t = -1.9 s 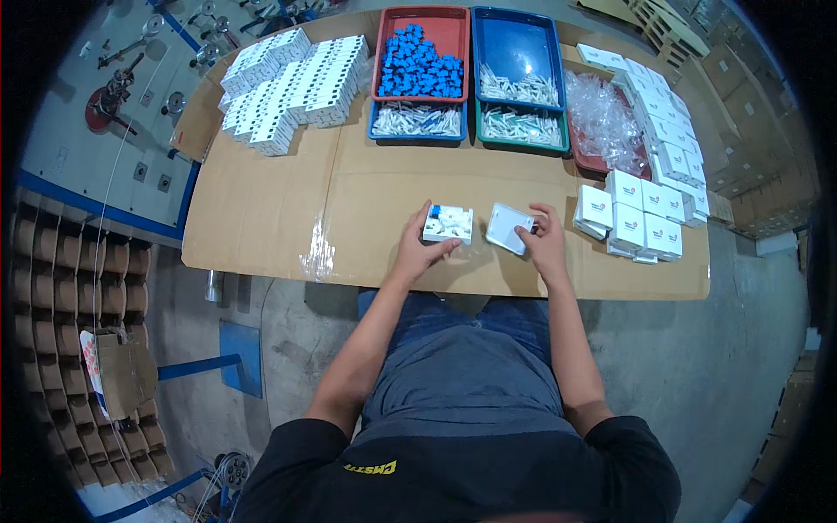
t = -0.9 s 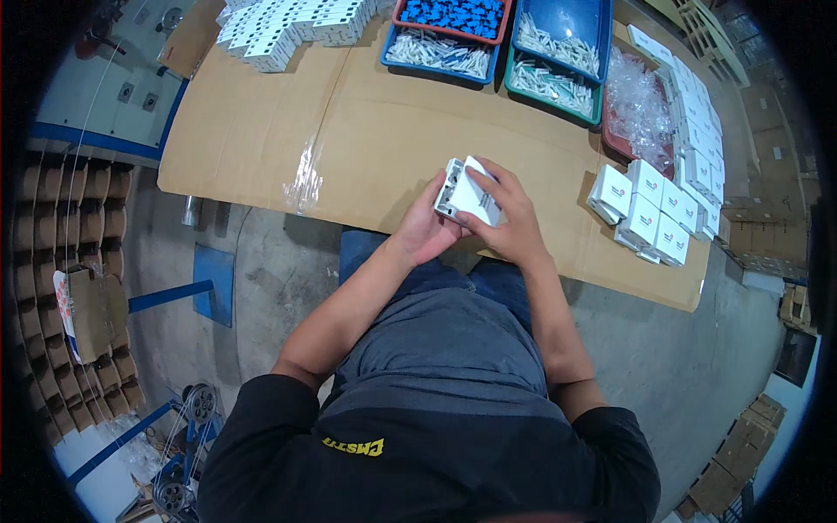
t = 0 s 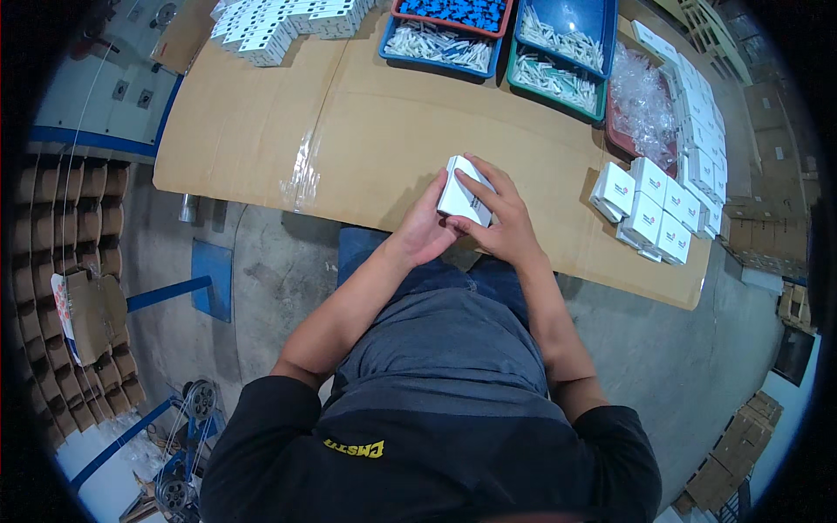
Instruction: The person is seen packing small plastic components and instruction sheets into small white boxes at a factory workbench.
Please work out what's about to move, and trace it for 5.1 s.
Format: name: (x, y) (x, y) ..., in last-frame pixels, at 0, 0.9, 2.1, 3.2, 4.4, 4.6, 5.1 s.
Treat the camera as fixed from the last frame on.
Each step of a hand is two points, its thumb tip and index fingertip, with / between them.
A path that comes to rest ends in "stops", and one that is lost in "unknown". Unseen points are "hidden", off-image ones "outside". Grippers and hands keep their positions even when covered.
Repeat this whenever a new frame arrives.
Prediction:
white square box base with fittings: (454, 194) (469, 207) (455, 177) outside hidden hidden hidden
white square box lid: (466, 192) (472, 206) (456, 181) outside hidden hidden hidden
left hand: (440, 170)/(473, 173) (464, 207)/(472, 199) (447, 178)/(443, 171) (318, 120)/(290, 108) (310, 122)/(289, 109) (308, 120)/(290, 110) (295, 116)/(283, 106)
right hand: (453, 222)/(458, 173) (489, 168)/(496, 172) (454, 200)/(474, 152) outside (372, 99)/(372, 91) (491, 163)/(492, 148) (611, 207)/(614, 161)

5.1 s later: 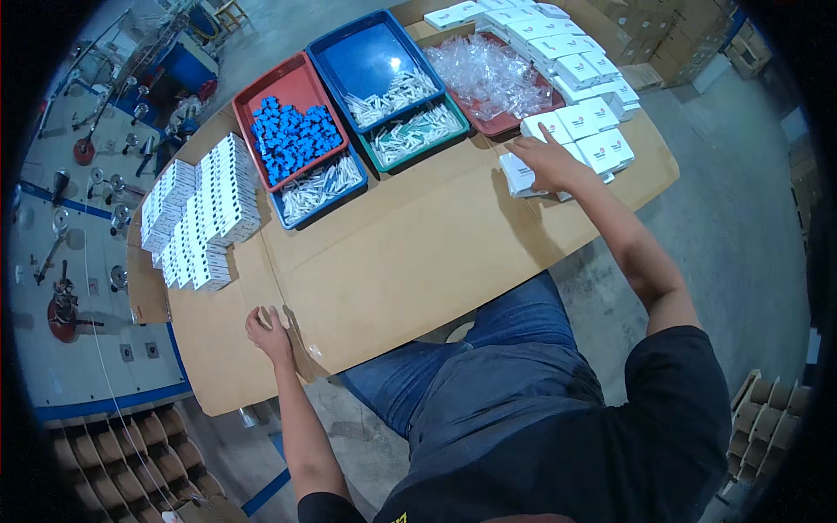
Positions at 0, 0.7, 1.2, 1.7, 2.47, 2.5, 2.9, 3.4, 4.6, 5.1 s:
white square box base with fittings: hidden (429, 284) (428, 294) (410, 297) (400, 273) (398, 273) (393, 265) stops
white square box lid: hidden (438, 282) (433, 292) (455, 251) (449, 259) (448, 257) (459, 232) stops
small clear plastic bag: hidden hidden hidden hidden hidden hidden hidden hidden (478, 49) (428, 243)
left hand: (271, 309)/(257, 307) (415, 261)/(442, 254) (409, 277)/(436, 264) (386, 293)/(403, 275) (421, 294)/(376, 272) (420, 293)/(376, 271) (416, 290)/(370, 267) (417, 294)/(378, 273) (383, 280)/(363, 269) (418, 241)/(419, 240)
right hand: (536, 181)/(506, 145) (463, 306)/(434, 258) (432, 315)/(419, 270) (455, 240)/(442, 230) (466, 270)/(459, 249) (468, 269)/(459, 249) (485, 136)/(480, 127) (486, 35)/(486, 32) (487, 37)/(472, 34) (437, 238)/(428, 225)

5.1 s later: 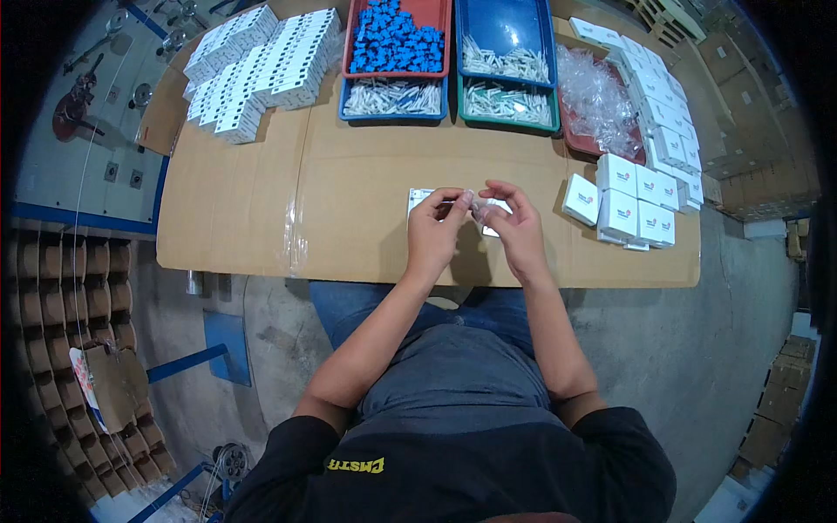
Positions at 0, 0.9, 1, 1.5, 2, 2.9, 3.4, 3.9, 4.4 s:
small clear plastic bag: (476, 205) (464, 215) (464, 218) (458, 220) (458, 220) (458, 219) (459, 222) (456, 227) (453, 236)
left hand: (469, 198)/(469, 198) (445, 205)/(445, 203) (445, 207)/(443, 205) (449, 213)/(447, 206) (446, 217)/(442, 205) (454, 217)/(455, 215) (459, 222)/(453, 217) (451, 222)/(449, 218) (448, 230)/(448, 225)
right hand: (487, 206)/(485, 190) (475, 215)/(474, 217) (475, 214)/(471, 216) (475, 216)/(473, 216) (473, 217)/(470, 214) (462, 226)/(459, 210) (474, 213)/(464, 208) (469, 229)/(462, 223) (465, 236)/(459, 234)

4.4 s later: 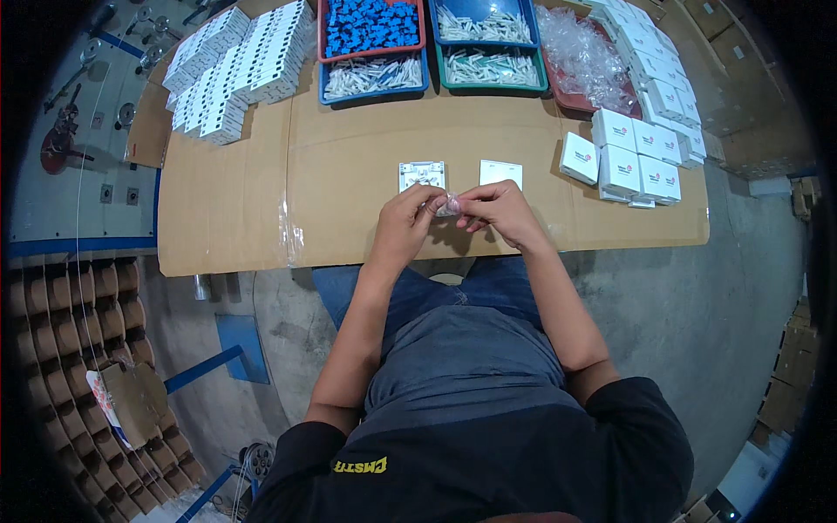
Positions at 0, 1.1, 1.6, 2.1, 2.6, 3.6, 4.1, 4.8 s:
small clear plastic bag: (447, 205) (439, 205) (433, 208) (433, 208) (377, 185) stops
left hand: (441, 200)/(440, 194) (434, 195)/(438, 194) (437, 216)/(433, 185) (446, 224)/(438, 193) (393, 186)/(382, 170) stops
right hand: (459, 204)/(453, 203) (454, 208)/(447, 201) (453, 212)/(447, 202) (459, 198)/(456, 195) (455, 199)/(456, 195) (355, 89)/(345, 79) (385, 70)/(379, 66) (362, 88)/(360, 83)

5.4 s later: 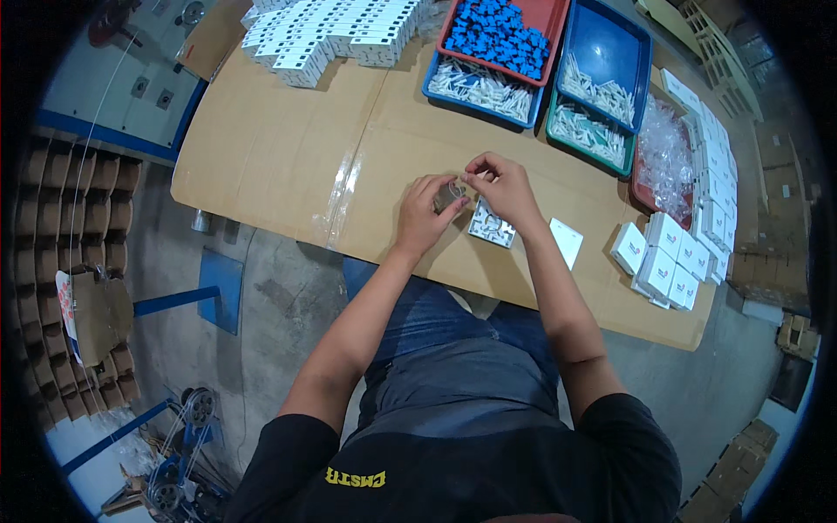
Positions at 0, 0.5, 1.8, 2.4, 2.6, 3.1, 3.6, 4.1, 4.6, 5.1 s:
right hand: (465, 176)/(468, 172) (556, 138)/(559, 137) (602, 114)/(604, 116) (575, 139)/(579, 138) (576, 138)/(580, 137) (583, 139)/(587, 132) (594, 125)/(595, 121) (459, 185)/(459, 183) (522, 101)/(520, 96) (514, 93)/(512, 96)

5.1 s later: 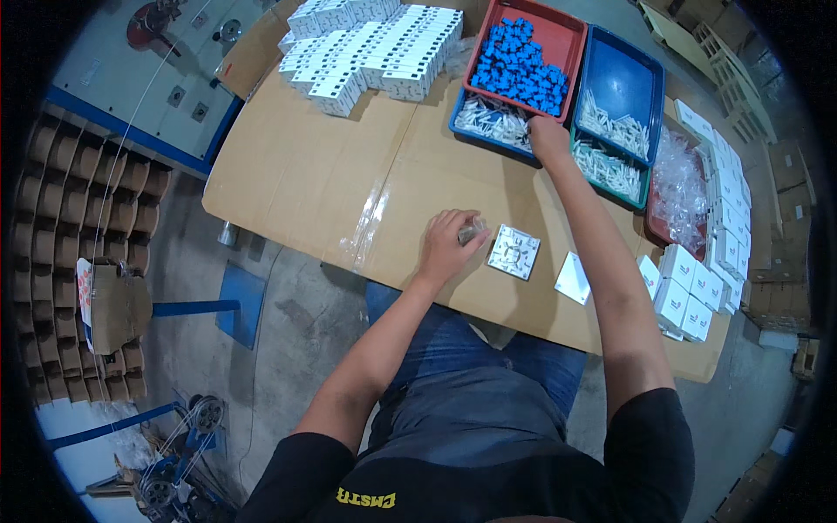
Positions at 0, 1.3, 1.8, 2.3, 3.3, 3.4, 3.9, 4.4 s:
right hand: (538, 129)/(536, 131) (484, 224)/(481, 218) (478, 222)/(477, 221) (492, 210)/(489, 212) (536, 193)/(537, 188) (496, 213)/(497, 208) (577, 168)/(577, 166) (640, 142)/(642, 136)

